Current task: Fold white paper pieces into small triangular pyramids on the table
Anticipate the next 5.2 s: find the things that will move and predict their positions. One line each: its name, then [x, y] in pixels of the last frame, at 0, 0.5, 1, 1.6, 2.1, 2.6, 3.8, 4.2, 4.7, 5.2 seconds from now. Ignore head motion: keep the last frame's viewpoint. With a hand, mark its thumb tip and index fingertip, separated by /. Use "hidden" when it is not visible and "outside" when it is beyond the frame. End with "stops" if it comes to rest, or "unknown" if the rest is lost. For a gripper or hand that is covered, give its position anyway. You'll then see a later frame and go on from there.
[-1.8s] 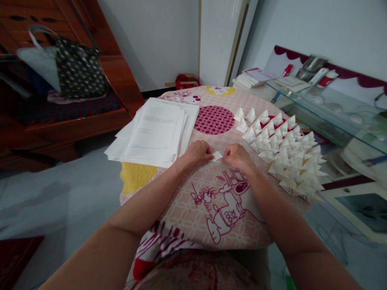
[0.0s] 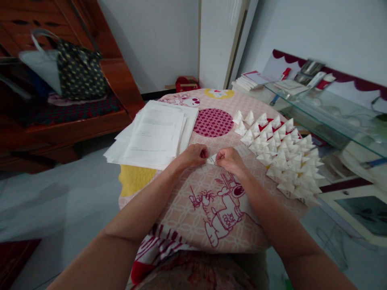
small folded white paper: [212, 160] [214, 159] [223, 148] [220, 146] [221, 146] [219, 147] [218, 146] [218, 147] [221, 145] [221, 148]
left hand: [203, 161]/[206, 159] [209, 163]/[208, 161] [221, 154]/[215, 156] [219, 143]/[212, 153] [220, 142]/[212, 150] [219, 141]/[210, 150] [216, 142]/[213, 151] [216, 144]/[217, 146] [219, 143]/[216, 145] [220, 140]/[216, 145]
right hand: [217, 163]/[216, 163] [217, 163]/[217, 164] [226, 149]/[228, 157] [222, 146]/[226, 155] [222, 147]/[227, 156] [220, 146]/[224, 155] [219, 148]/[219, 152] [219, 148]/[218, 152] [223, 148]/[221, 151] [223, 150]/[220, 155]

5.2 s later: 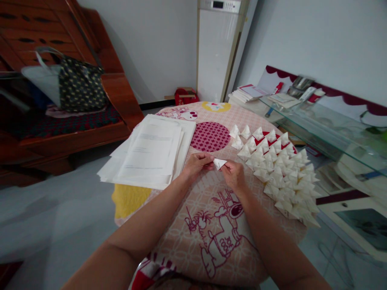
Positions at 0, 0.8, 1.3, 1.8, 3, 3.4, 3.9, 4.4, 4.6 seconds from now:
left hand: [217, 157]/[213, 160] [218, 159]/[216, 160] [217, 159]/[214, 160] [219, 162]/[216, 164] [219, 165]/[219, 164] [216, 165]/[216, 162] [223, 162]/[215, 169] [220, 159]/[212, 169] [218, 158]/[208, 168]
right hand: [221, 165]/[218, 171] [223, 164]/[218, 163] [223, 166]/[217, 163] [222, 167]/[220, 171] [220, 165]/[220, 173] [214, 172]/[217, 177] [213, 170]/[216, 177] [216, 167]/[218, 175] [216, 166]/[218, 175]

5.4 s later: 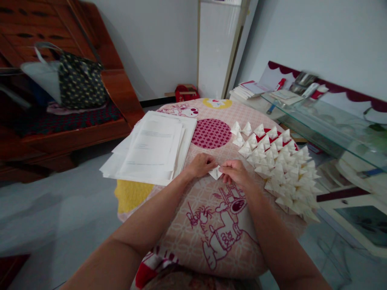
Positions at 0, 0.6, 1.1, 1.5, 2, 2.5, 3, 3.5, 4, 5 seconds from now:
left hand: [216, 164]/[208, 170] [206, 173]/[211, 172] [210, 173]/[211, 177] [210, 170]/[211, 172] [209, 168]/[207, 172] [208, 168]/[206, 172] [208, 168]/[206, 170] [208, 169]/[216, 169] [208, 168]/[217, 169] [215, 168]/[216, 165]
right hand: [218, 169]/[220, 173] [221, 174]/[218, 177] [218, 177]/[220, 179] [222, 172]/[220, 176] [222, 170]/[221, 173] [221, 169]/[221, 172] [221, 169]/[221, 172] [223, 169]/[222, 172] [220, 170]/[221, 170] [219, 170]/[221, 172]

